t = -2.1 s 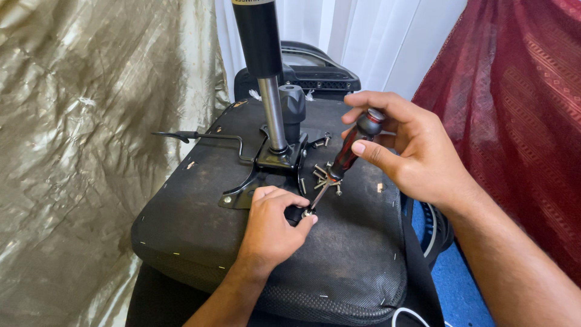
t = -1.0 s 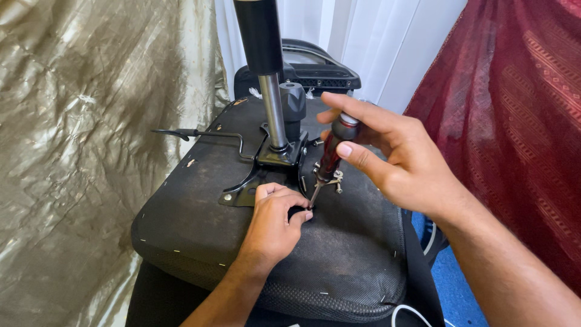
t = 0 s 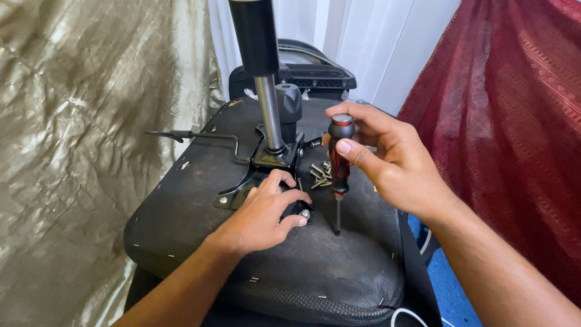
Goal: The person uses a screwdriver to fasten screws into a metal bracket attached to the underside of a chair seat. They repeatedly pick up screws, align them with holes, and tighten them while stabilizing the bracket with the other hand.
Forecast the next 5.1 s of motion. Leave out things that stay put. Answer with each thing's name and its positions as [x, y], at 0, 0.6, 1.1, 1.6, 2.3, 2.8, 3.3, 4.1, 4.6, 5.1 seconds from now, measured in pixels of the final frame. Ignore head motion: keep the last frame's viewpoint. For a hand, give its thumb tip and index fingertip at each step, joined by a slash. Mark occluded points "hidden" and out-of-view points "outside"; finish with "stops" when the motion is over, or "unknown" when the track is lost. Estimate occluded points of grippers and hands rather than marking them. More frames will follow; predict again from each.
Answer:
red and black screwdriver: [340, 171] [351, 165] [366, 163] [378, 180] [373, 179] [342, 201] [342, 196] [345, 197] [340, 197] [343, 213]
left hand: [303, 223]/[307, 204] [306, 216]/[294, 187] [258, 191]/[233, 163] [284, 207]/[252, 167] [287, 205]/[255, 177] [284, 208]/[264, 177] [285, 207]/[265, 182] [282, 207]/[267, 184] [283, 208]/[260, 187] [283, 210]/[259, 192]
right hand: [339, 147]/[330, 116] [353, 139]/[347, 108] [383, 146]/[368, 123] [388, 164]/[386, 146] [379, 158]/[376, 146] [323, 212]/[318, 189] [330, 206]/[323, 179] [332, 206]/[324, 183] [327, 204]/[316, 182] [332, 222]/[325, 207]

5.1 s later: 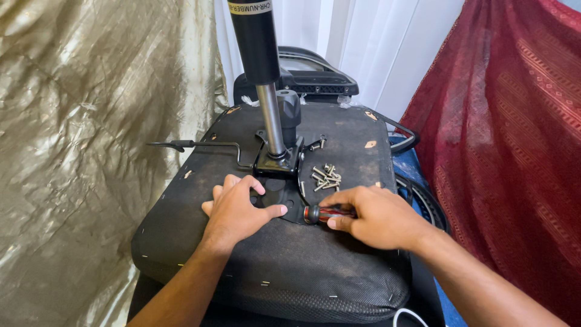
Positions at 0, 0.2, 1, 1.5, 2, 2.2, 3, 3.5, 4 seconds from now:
red and black screwdriver: [343, 215] [341, 184] [329, 155] [333, 158] [331, 161] [334, 159] [338, 168] [337, 164] [336, 162]
left hand: [284, 214]/[261, 196] [283, 210]/[261, 193] [301, 211]/[306, 202] [306, 219]/[307, 208] [308, 220]/[307, 209] [309, 220]/[309, 208] [322, 211]/[325, 191] [321, 213]/[327, 192] [316, 215]/[324, 191]
right hand: [333, 225]/[326, 210] [326, 191]/[314, 172] [331, 148]/[336, 92] [338, 155]/[344, 101] [333, 162]/[336, 108] [329, 160]/[350, 105] [334, 147]/[344, 116] [337, 147]/[347, 108] [341, 146]/[342, 105]

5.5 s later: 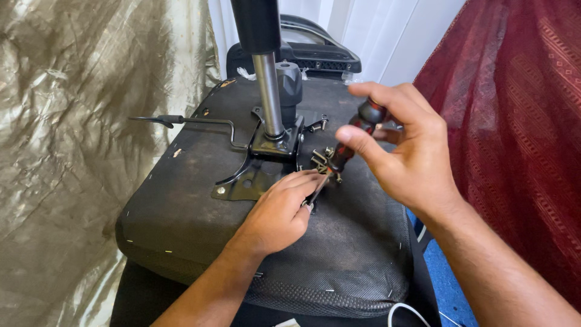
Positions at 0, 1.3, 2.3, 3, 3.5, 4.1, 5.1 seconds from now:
left hand: [303, 206]/[324, 178] [314, 201]/[316, 192] [309, 202]/[314, 190] [306, 208]/[310, 196] stops
right hand: [343, 135]/[352, 93] [335, 145]/[332, 103] [325, 125]/[346, 104] [353, 146]/[356, 111] [347, 138]/[364, 108] [358, 143]/[357, 98] [350, 150]/[344, 102]

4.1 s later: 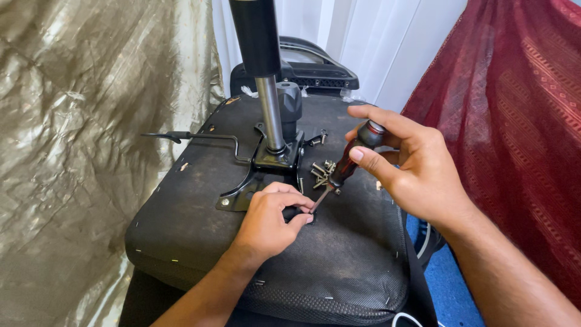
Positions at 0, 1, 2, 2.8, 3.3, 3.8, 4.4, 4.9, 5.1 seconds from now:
red and black screwdriver: [345, 167] [339, 171] [326, 175] [325, 172] [328, 170] [327, 170] [330, 169] [331, 169] [336, 166]
right hand: [353, 154]/[351, 113] [346, 160]/[338, 117] [329, 168]/[316, 120] [330, 166]/[324, 113] [337, 161]/[333, 116] [336, 161]/[333, 117] [341, 161]/[336, 115] [344, 158]/[338, 116] [353, 154]/[349, 112]

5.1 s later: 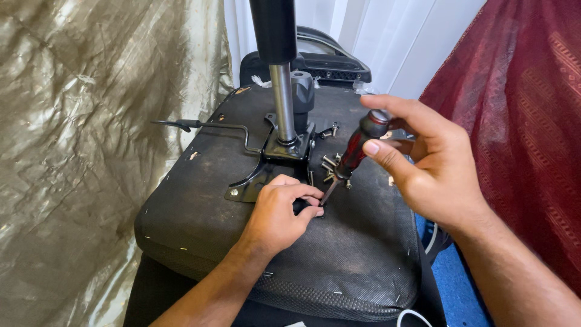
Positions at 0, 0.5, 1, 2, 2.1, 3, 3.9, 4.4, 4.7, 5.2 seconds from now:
left hand: [319, 211]/[320, 195] [318, 209]/[322, 196] [320, 211]/[321, 198] [321, 210]/[322, 196] [320, 210]/[321, 197] [320, 209]/[319, 200] [319, 210]/[314, 206] stops

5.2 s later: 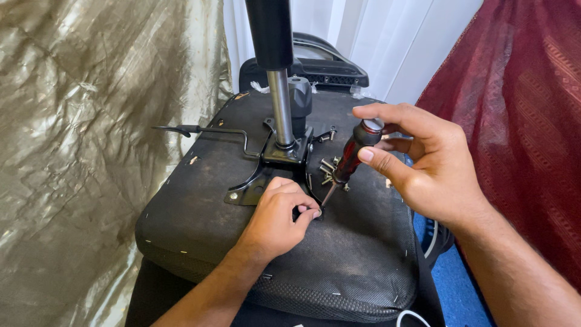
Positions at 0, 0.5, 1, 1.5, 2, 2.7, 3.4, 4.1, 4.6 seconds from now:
red and black screwdriver: [348, 163] [349, 162] [349, 162] [344, 163] [349, 160] [342, 157] [356, 155] [345, 155] [344, 157]
right hand: [363, 155]/[358, 113] [365, 153]/[359, 114] [364, 152]/[360, 113] [359, 157]/[353, 116] [365, 150]/[362, 108] [341, 144]/[347, 100] [353, 135]/[376, 92] [352, 142]/[357, 91] [350, 143]/[353, 95]

